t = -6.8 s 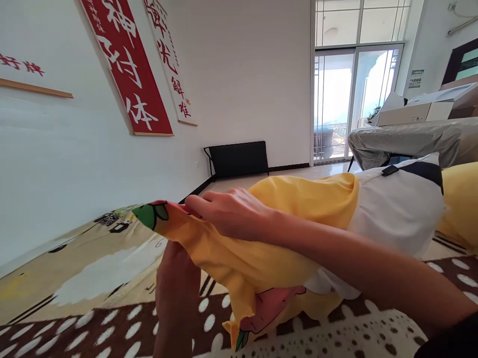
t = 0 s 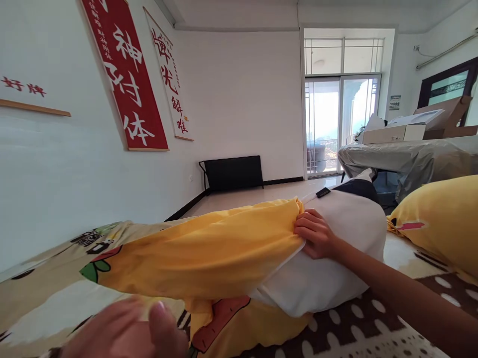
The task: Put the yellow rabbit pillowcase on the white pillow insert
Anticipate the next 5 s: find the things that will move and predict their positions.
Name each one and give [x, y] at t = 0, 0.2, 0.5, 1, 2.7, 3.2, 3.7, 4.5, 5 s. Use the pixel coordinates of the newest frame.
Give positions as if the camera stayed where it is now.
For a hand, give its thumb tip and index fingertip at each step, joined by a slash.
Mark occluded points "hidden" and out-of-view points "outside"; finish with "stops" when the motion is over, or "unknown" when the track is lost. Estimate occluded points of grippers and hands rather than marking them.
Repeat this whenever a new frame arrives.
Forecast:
yellow rabbit pillowcase: [220, 254] [213, 255] [215, 255] [217, 264] [276, 241] [312, 219] [295, 223] [295, 242] [297, 246]
white pillow insert: [329, 261] [330, 243] [330, 242] [335, 237] [344, 323] [401, 297] [351, 269] stops
right hand: [298, 237]/[294, 239] [283, 265]/[287, 257] [284, 260]/[281, 252] [265, 257]/[267, 261] [322, 241]/[313, 234] [289, 271]/[286, 270] [323, 269]/[304, 245] [380, 226]/[373, 231] [357, 229]/[346, 225]

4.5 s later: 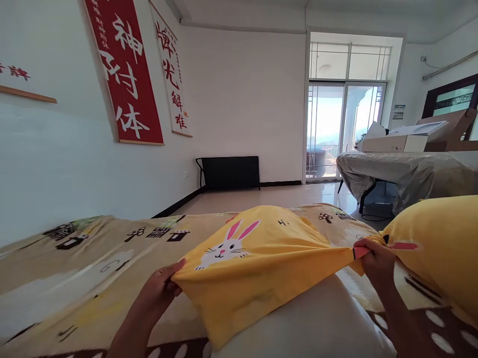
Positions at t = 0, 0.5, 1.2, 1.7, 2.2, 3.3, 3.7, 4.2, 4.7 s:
yellow rabbit pillowcase: [265, 264] [265, 267] [271, 273] [275, 267] [278, 251] [270, 246] [265, 222] [267, 228] [268, 221]
white pillow insert: [299, 323] [299, 323] [299, 323] [299, 323] [299, 323] [299, 323] [299, 323] [299, 323] [288, 287]
left hand: [187, 264]/[174, 282] [236, 344]/[248, 292] [250, 342]/[264, 342] [245, 313]/[248, 315] [205, 293]/[222, 281] [163, 250]/[165, 266] [201, 216]/[200, 224] [215, 270]/[211, 275] [222, 290]/[215, 264]
right hand: [366, 252]/[357, 258] [339, 253]/[329, 246] [335, 261]/[346, 269] [315, 334]/[288, 284] [355, 250]/[347, 254] [353, 227]/[352, 235] [315, 204]/[314, 205] [318, 245]/[318, 241] [334, 252]/[328, 231]

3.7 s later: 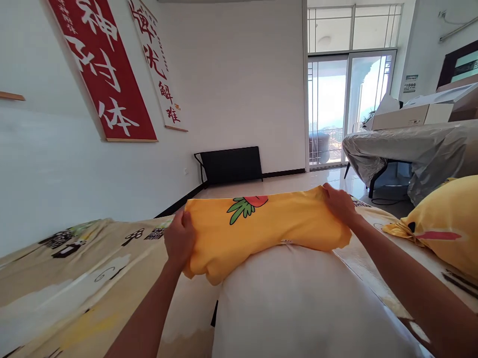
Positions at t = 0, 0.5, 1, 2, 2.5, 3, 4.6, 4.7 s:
yellow rabbit pillowcase: [265, 221] [270, 226] [265, 233] stops
white pillow insert: [295, 303] [295, 303] [288, 286] [269, 284] [283, 311] [282, 341] [286, 324] [286, 324]
left hand: [189, 216]/[189, 226] [214, 274]/[211, 279] [213, 317]/[204, 279] [137, 295]/[159, 285] [192, 297]/[208, 304] [273, 323]/[270, 336] outside outside
right hand: [326, 192]/[324, 193] [330, 238]/[330, 233] [358, 252]/[347, 226] [367, 244]/[363, 238] [366, 251]/[358, 253] [307, 287]/[306, 302] [413, 235]/[403, 237] [412, 234]/[401, 236]

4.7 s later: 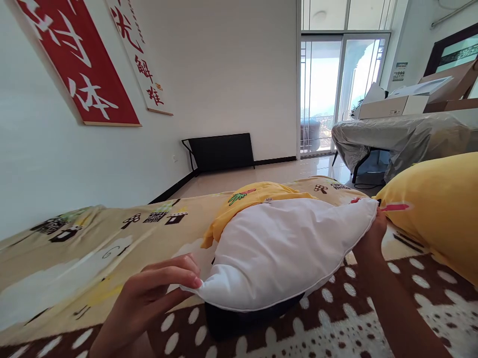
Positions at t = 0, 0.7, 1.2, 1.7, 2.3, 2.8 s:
white pillow insert: [273, 254] [273, 263] [265, 270] [268, 275] [249, 257] [249, 267]
left hand: [188, 292]/[198, 287] [217, 263]/[226, 264] [255, 252]/[256, 263] [285, 260]/[268, 281] [229, 239]/[219, 264] [225, 246]/[216, 277]
right hand: [364, 201]/[357, 203] [323, 223]/[320, 226] [287, 250]/[284, 260] [284, 254]/[280, 262] [252, 324]/[240, 288] outside

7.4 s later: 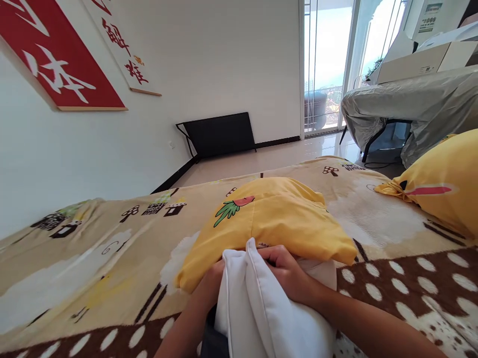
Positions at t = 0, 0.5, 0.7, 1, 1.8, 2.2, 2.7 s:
yellow rabbit pillowcase: [267, 219] [272, 213] [272, 213] [274, 212] [291, 212] [294, 211] [289, 214]
white pillow insert: [269, 303] [273, 310] [273, 315] [277, 317] [279, 310] [281, 300] [278, 311]
right hand: [250, 266]/[269, 278] [249, 269]/[270, 275] [251, 274]/[270, 282] [251, 278]/[273, 286] [255, 267]/[264, 282] [270, 232]/[261, 227] [258, 257]/[263, 274]

